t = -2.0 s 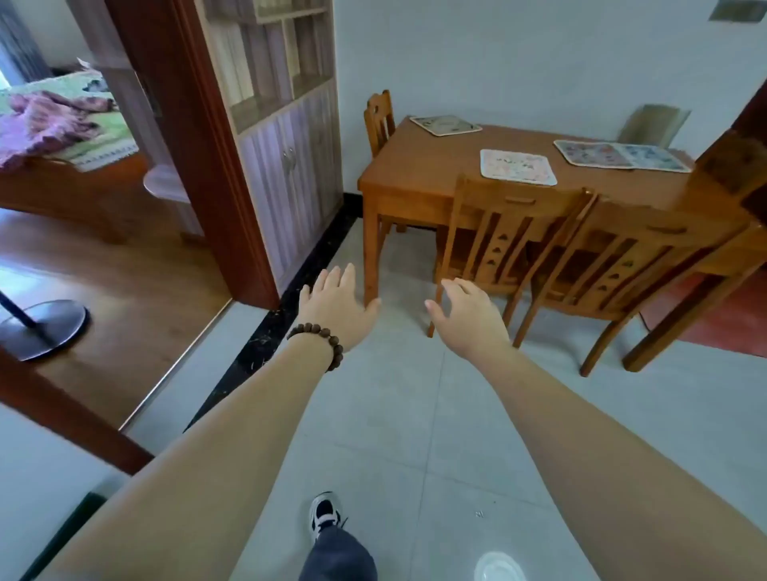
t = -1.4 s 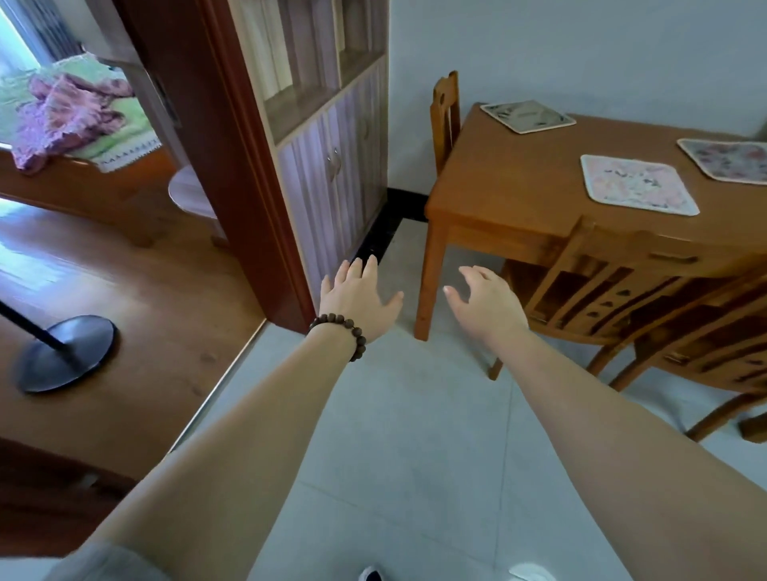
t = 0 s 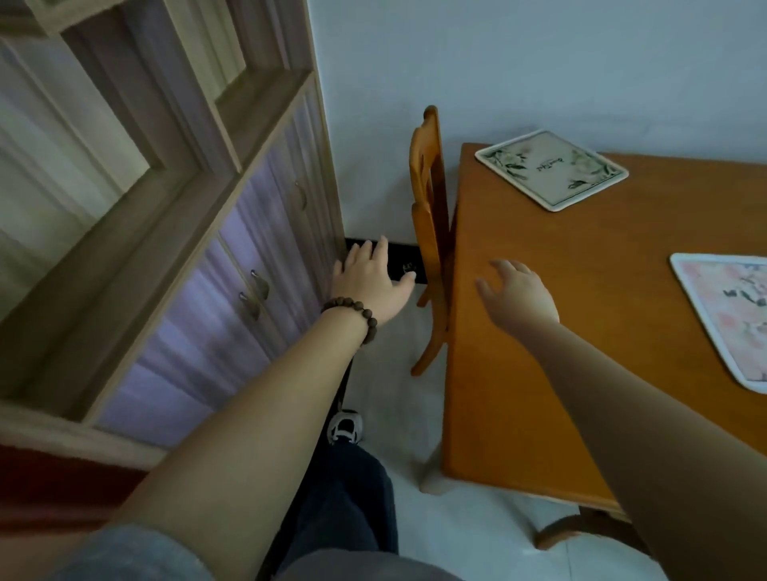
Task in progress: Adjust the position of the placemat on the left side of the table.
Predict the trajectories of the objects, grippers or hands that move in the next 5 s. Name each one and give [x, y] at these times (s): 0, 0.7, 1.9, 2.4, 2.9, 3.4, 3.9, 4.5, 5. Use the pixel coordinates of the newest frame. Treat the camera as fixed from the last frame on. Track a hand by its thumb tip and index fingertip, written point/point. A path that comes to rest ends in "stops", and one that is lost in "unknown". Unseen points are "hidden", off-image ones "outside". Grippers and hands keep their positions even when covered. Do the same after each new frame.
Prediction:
cream placemat with white flowers and 'Beautiful' text: [551, 168] [551, 168] [546, 165] [546, 179] [543, 193] [528, 217] [526, 211] [524, 221] [529, 217]
left hand: [410, 269]/[380, 232] [472, 149]/[468, 125] [518, 158]/[517, 134] [522, 169]/[512, 145] [516, 185]/[509, 158] [494, 211]/[494, 180] [511, 189]/[521, 167] [539, 192]/[557, 177] [508, 191]/[520, 173]
right hand: [477, 274]/[492, 257] [513, 167]/[537, 166] [546, 178]/[576, 173] [545, 179]/[576, 180] [541, 195]/[574, 198] [520, 224]/[556, 229] [498, 210]/[548, 218] [482, 222]/[532, 231] [514, 238]/[560, 225]

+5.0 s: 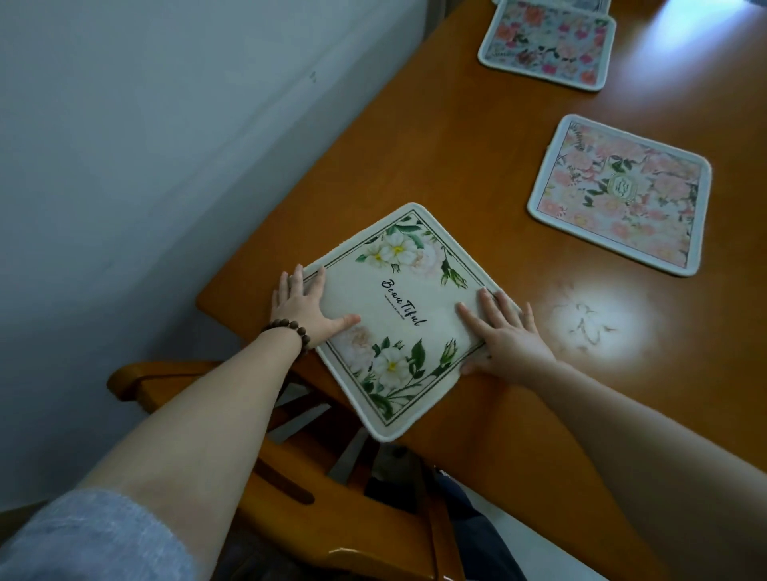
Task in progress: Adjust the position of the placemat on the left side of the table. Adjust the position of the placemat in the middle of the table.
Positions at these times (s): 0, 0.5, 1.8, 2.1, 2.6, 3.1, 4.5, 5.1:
cream placemat with white flowers and 'Beautiful' text: [401, 305] [402, 305] [384, 310] [383, 306] [384, 307] [394, 304] stops
left hand: [359, 316]/[320, 266] [362, 359]/[310, 298] [319, 387]/[289, 302] [317, 381]/[298, 295] [317, 381]/[301, 298] [384, 341]/[355, 286] outside outside
right hand: [454, 367]/[460, 298] [476, 352]/[482, 284] [377, 428]/[436, 354] [368, 423]/[425, 354] [371, 427]/[427, 356] [423, 370]/[461, 324] outside outside

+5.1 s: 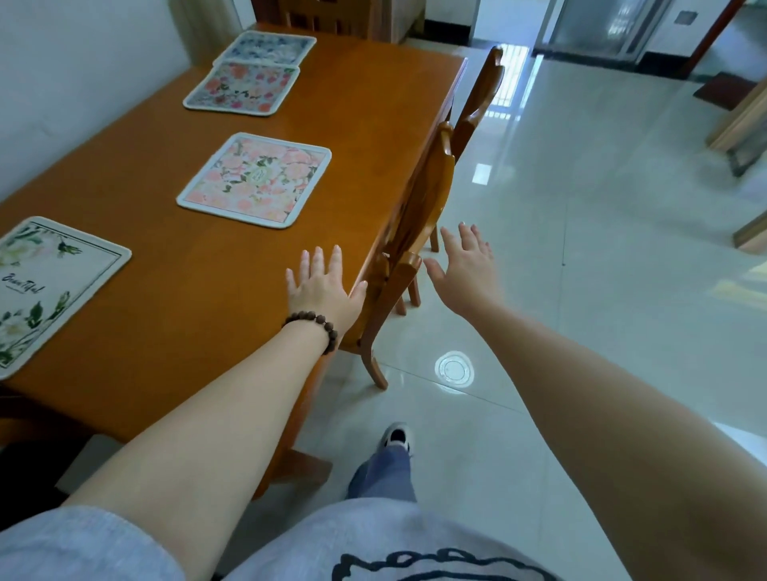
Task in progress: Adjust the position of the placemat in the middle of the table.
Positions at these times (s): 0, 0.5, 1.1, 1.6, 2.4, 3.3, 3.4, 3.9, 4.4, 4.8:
pale pink floral placemat: [259, 175] [259, 175] [259, 175] [259, 175] [259, 174] [265, 196] [271, 197] [305, 203] [311, 208] [311, 215]
left hand: [363, 277]/[333, 242] [378, 200]/[345, 180] [337, 171]/[303, 166] [301, 176]/[263, 185] [300, 190]/[243, 208] [326, 221]/[261, 226] [332, 224]/[269, 228] [372, 236]/[308, 236] [374, 235]/[314, 238] [366, 234]/[312, 241]
right hand: [425, 252]/[446, 222] [418, 160]/[427, 132] [360, 127]/[355, 105] [325, 137]/[310, 124] [306, 163]/[295, 146] [321, 193]/[301, 169] [329, 195]/[308, 170] [362, 202]/[339, 174] [347, 192]/[323, 171] [297, 189]/[266, 175]

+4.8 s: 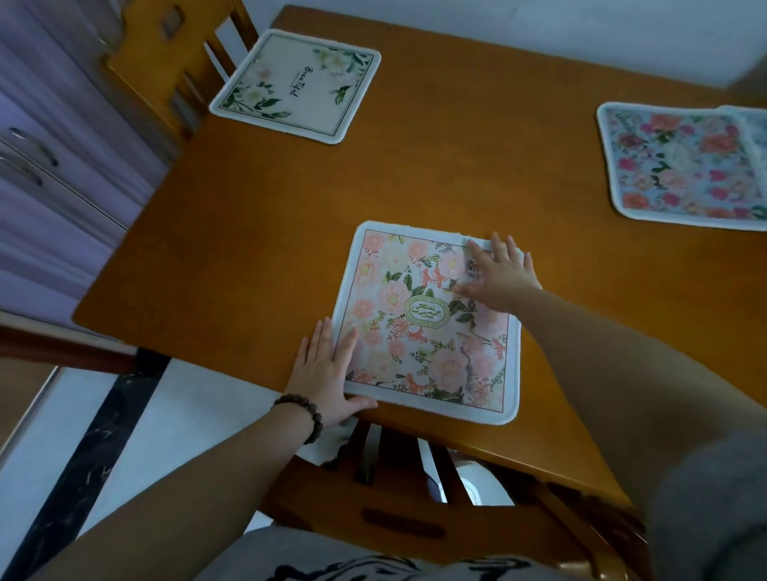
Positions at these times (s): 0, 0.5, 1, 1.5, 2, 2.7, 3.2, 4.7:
pale pink floral placemat: [427, 311] [425, 297] [431, 299] [430, 299] [437, 303] [443, 303] [424, 323] [419, 324]
left hand: [378, 398]/[353, 323] [344, 337]/[326, 290] [337, 272]/[342, 243] [398, 355]/[352, 292] [381, 405]/[376, 305] [368, 392]/[365, 301] [351, 416]/[336, 317] [403, 378]/[379, 309]
right hand: [450, 285]/[471, 240] [472, 292]/[499, 258] [467, 353]/[519, 332] [460, 326]/[496, 280] [460, 344]/[505, 302] [454, 381]/[513, 346] [431, 427]/[505, 365] [466, 402]/[535, 372]

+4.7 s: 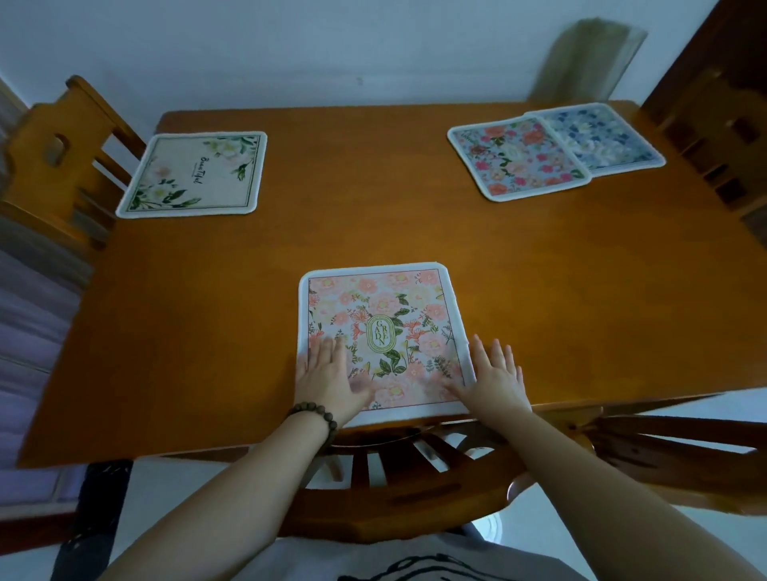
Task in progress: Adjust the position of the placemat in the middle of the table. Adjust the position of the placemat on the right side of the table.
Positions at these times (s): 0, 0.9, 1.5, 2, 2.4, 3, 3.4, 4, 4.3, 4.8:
left hand: [381, 375]/[339, 330] [566, 353]/[532, 307] [690, 375]/[628, 329] [662, 351]/[606, 312] [618, 283]/[571, 251] [568, 221]/[527, 196] [537, 201]/[499, 176] [531, 202]/[496, 183] [532, 203]/[499, 184] [536, 215]/[507, 191]
right hand: [437, 374]/[478, 330] [681, 364]/[709, 347] outside [725, 330]/[720, 300] [672, 272]/[670, 250] [612, 217]/[613, 204] [577, 193]/[587, 170] [562, 198]/[573, 174] [564, 198]/[574, 178] [562, 206]/[566, 182]

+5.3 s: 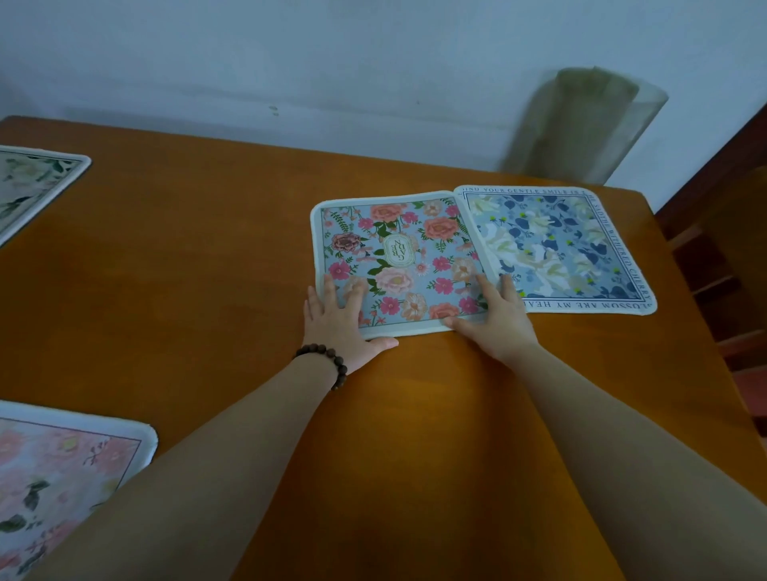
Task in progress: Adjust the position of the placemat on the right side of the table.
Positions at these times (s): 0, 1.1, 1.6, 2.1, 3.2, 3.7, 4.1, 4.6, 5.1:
light blue placemat with red and pink roses: [399, 254] [394, 404] [388, 559] outside [384, 556] [385, 536] [392, 540] [387, 559] outside
left hand: [396, 339]/[362, 276] [353, 555]/[327, 450] outside outside outside [298, 551]/[273, 439] [301, 561]/[282, 464] outside outside
right hand: [443, 317]/[479, 271] [437, 557]/[484, 475] outside outside outside outside outside [460, 570]/[505, 499] [432, 558]/[464, 473]

